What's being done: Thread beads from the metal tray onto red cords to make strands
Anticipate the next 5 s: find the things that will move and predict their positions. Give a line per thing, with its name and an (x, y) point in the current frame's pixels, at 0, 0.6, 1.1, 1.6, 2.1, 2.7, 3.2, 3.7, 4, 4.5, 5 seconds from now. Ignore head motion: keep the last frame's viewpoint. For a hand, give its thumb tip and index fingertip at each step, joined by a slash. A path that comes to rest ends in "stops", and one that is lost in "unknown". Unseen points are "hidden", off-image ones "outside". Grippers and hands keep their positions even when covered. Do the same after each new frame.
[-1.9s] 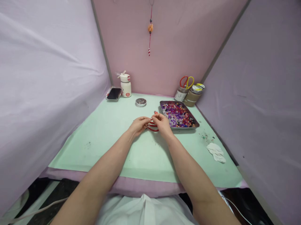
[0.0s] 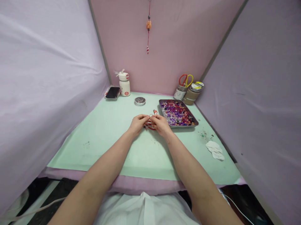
left hand: (150, 117)/(149, 118) (151, 118)/(151, 119) (151, 117)/(150, 120) (150, 119)/(149, 118) (151, 119)/(151, 118) (151, 119)/(150, 120) (149, 118)/(148, 118) (148, 117)/(146, 118) (149, 118)/(146, 117) (151, 118)/(146, 116) (153, 123)/(149, 118)

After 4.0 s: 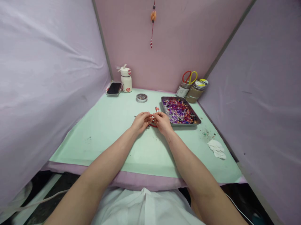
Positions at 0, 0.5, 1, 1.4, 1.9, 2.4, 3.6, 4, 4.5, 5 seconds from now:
left hand: (151, 114)/(148, 114) (153, 115)/(148, 113) (155, 120)/(151, 115) (157, 122)/(153, 117) (156, 124)/(154, 117) (153, 118)/(151, 113) (153, 119)/(151, 112) (153, 119)/(150, 112) (153, 116)/(149, 110) (154, 116)/(150, 111)

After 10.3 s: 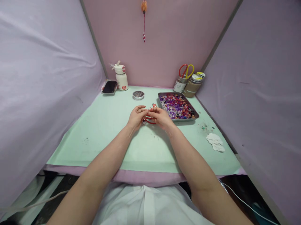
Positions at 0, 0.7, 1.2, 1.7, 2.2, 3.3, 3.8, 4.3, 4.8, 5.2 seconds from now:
right hand: (148, 113)/(151, 111) (149, 112)/(152, 111) (149, 112)/(152, 111) (150, 111)/(153, 111) (150, 110)/(153, 111) (150, 112)/(151, 116) (151, 112)/(150, 115) (153, 112)/(151, 113) (155, 109)/(153, 111) (152, 111)/(151, 112)

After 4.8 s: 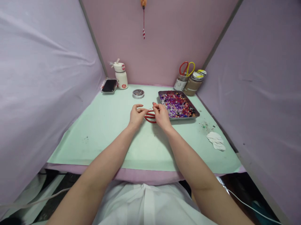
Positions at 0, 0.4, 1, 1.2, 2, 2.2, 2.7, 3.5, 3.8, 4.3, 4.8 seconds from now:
right hand: (155, 108)/(153, 109) (152, 110)/(151, 110) (150, 110)/(150, 112) (150, 110)/(151, 113) (150, 109)/(151, 111) (151, 109)/(152, 111) (151, 108)/(151, 109) (148, 111)/(151, 110) stops

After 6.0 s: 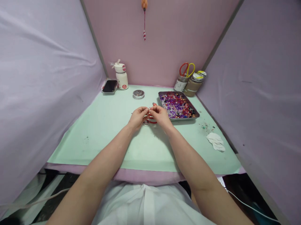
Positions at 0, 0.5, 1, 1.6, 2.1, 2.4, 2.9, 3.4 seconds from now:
left hand: (150, 109)/(148, 110) (147, 108)/(146, 109) (147, 107)/(146, 110) (148, 107)/(146, 109) (148, 107)/(146, 109) (146, 106)/(143, 108) (135, 102)/(134, 103) (132, 103)/(129, 103)
right hand: (149, 110)/(150, 111) (148, 109)/(148, 109) (147, 110)/(148, 112) (147, 110)/(147, 111) (147, 110)/(147, 111) (149, 108)/(147, 108) (153, 106)/(151, 107) (146, 123)/(153, 127)

